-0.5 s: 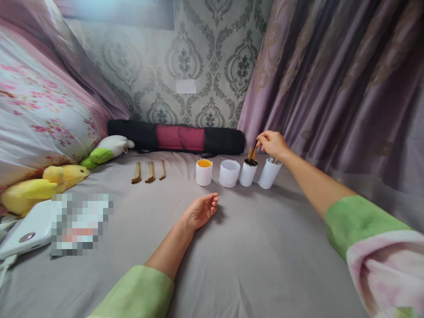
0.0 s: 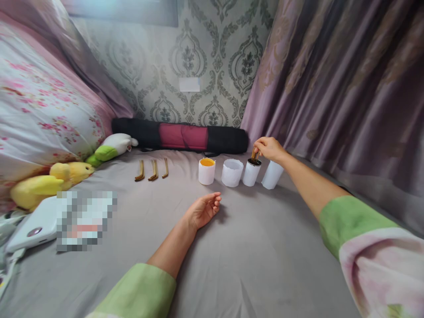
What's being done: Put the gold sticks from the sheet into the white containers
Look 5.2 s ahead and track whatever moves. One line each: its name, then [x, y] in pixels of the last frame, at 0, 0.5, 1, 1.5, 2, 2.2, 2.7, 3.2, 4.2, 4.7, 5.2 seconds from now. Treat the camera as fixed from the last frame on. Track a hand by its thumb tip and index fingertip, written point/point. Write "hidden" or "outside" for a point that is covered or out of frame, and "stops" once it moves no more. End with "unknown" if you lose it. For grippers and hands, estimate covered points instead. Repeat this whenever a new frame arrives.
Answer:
right hand: [255, 145]/[253, 148] [252, 147]/[250, 150] [251, 146]/[249, 147] [252, 146]/[249, 146] [254, 143]/[251, 143] [255, 142]/[252, 143] [258, 138]/[256, 140] [267, 135]/[264, 138] [264, 165]/[258, 170] [241, 178]/[238, 185] [229, 182]/[226, 192]

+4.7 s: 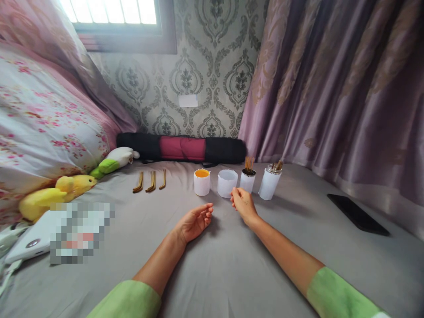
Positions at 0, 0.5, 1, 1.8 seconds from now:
left hand: [209, 206]/[211, 205] [211, 208]/[213, 205] [206, 201]/[207, 200] [185, 188]/[182, 188]
right hand: [233, 188]/[230, 195] [222, 193]/[219, 202] stops

